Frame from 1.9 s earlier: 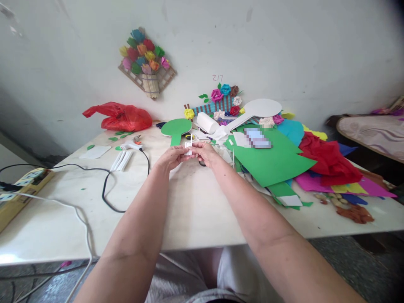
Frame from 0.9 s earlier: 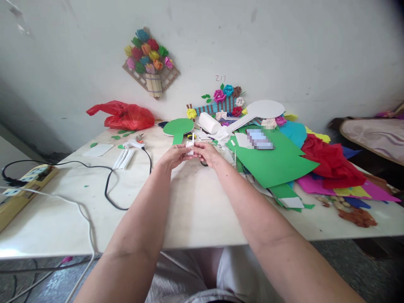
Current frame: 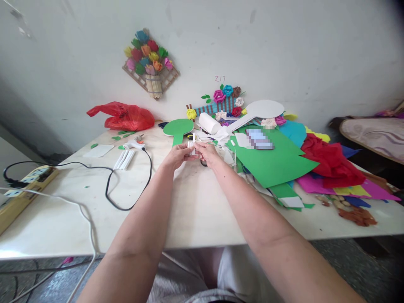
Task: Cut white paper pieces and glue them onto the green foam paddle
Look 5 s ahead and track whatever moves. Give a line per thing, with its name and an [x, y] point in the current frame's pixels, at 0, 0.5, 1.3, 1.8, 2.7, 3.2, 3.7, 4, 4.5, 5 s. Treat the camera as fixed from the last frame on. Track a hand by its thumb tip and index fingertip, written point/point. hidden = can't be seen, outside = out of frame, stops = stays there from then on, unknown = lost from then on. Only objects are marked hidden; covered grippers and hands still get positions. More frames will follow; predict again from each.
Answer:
black-handled scissors: [203, 162] [203, 162] [204, 156] [205, 157] [208, 153] [207, 154] [207, 154] [207, 154] [208, 150] [209, 158]
left hand: [196, 148]/[197, 149] [197, 148]/[197, 149] [193, 148]/[192, 149] [190, 147]/[190, 149] [191, 150]/[190, 153] [194, 153]/[192, 155] [195, 154]/[192, 156] [194, 153]/[191, 156] [192, 149]/[192, 150] [191, 146]/[193, 146]
right hand: [193, 143]/[192, 146] [193, 142]/[193, 147] [207, 161]/[207, 156] [211, 160]/[209, 155] [198, 153]/[207, 156] [195, 154]/[206, 158] [195, 156]/[205, 158] [194, 156]/[206, 157] [208, 154]/[211, 150] [201, 149]/[196, 139]

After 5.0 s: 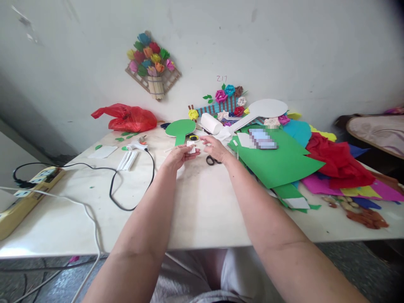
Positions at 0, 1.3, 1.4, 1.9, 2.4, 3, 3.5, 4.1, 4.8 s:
small folded white paper piece: [191, 147] [195, 147] [196, 147] [195, 147] [189, 144] [164, 152] [165, 151] hidden hidden
green foam paddle: [181, 130] [181, 130] [181, 130] [181, 130] [181, 130] [181, 130] [179, 134] [190, 129] [186, 117]
left hand: [194, 147]/[195, 146] [194, 146]/[198, 147] [195, 146]/[199, 147] [197, 148]/[198, 149] [191, 144]/[193, 144] [166, 150]/[166, 152] [168, 152]/[169, 153] [171, 154]/[172, 153] [184, 135]/[187, 142]
right hand: [204, 149]/[198, 139] [192, 154]/[192, 141] [193, 154]/[191, 141] [189, 156]/[190, 142] [189, 155]/[191, 138] [196, 156]/[197, 153] [182, 150]/[184, 150] [194, 143]/[198, 144] [193, 139]/[196, 141]

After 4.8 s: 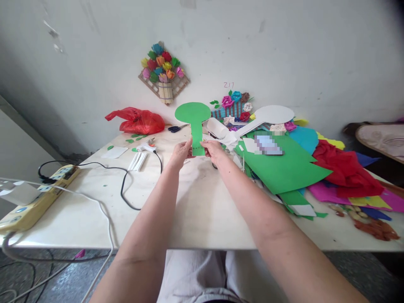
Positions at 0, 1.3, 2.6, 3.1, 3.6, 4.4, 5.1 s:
black-handled scissors: hidden [210, 151] [197, 145] stops
green foam paddle: [195, 122] [148, 111] [136, 112] [149, 112] [172, 111] [191, 116] [185, 120]
left hand: [192, 139]/[194, 146] [164, 135]/[167, 138] [155, 138]/[159, 139] [163, 138]/[166, 139] [179, 139]/[181, 140] [191, 143]/[194, 148] [193, 146]/[196, 148]
right hand: [201, 142]/[203, 145] [214, 158]/[214, 153] [172, 157]/[173, 152] [180, 155]/[177, 155] [214, 160]/[211, 157] [199, 153]/[200, 156] [211, 155]/[212, 152]

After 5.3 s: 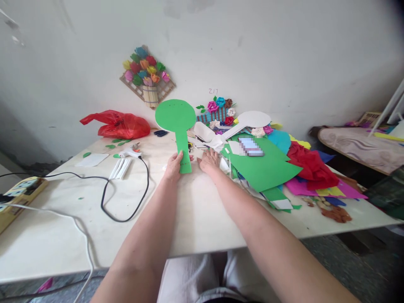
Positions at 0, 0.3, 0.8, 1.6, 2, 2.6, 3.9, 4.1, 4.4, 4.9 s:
green foam paddle: [178, 125] [173, 129] [174, 129] [170, 128] [174, 129] [178, 125] [186, 127] [183, 127] [183, 128] [180, 130]
thin green strip: hidden hidden hidden [199, 142] [202, 146] [191, 158] [191, 157] [190, 158] [193, 155] [195, 138]
left hand: [184, 150]/[186, 153] [181, 151]/[183, 153] [180, 151]/[182, 153] [179, 149]/[181, 151] [180, 149]/[182, 152] [183, 150]/[185, 152] [192, 159]/[189, 154] [192, 159]/[187, 154] [189, 154]/[187, 154] [179, 149]/[185, 153]
right hand: [198, 158]/[204, 153] [197, 159]/[203, 155] [207, 152]/[206, 154] [199, 141]/[199, 142] [201, 131]/[202, 134] [189, 148]/[190, 148] [190, 148]/[193, 151] [188, 150]/[191, 152] [192, 147]/[195, 149] [195, 132]/[195, 133]

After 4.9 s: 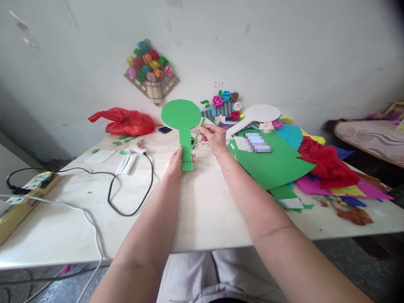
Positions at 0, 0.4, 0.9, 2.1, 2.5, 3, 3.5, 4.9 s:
thin green strip: [198, 134] [186, 137] [187, 143] [195, 143] [191, 147] stops
left hand: [183, 145]/[188, 149] [180, 145]/[186, 147] [193, 153]/[188, 149] [183, 145]/[188, 148] [188, 146]/[191, 148] [195, 155]/[191, 150] stops
right hand: [199, 127]/[198, 129] [192, 149]/[186, 147] [193, 148]/[190, 146] [193, 141]/[196, 144] [191, 144]/[193, 144] [191, 146]/[192, 147] [191, 147]/[194, 148] [189, 147]/[188, 148]

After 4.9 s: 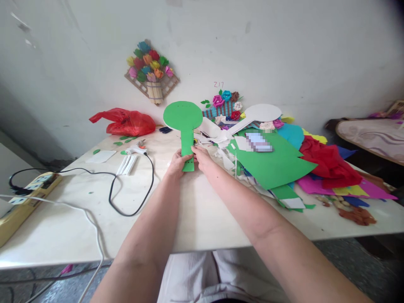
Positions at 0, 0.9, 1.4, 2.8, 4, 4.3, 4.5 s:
green foam paddle: [185, 126] [186, 128] [188, 127] [194, 131] stops

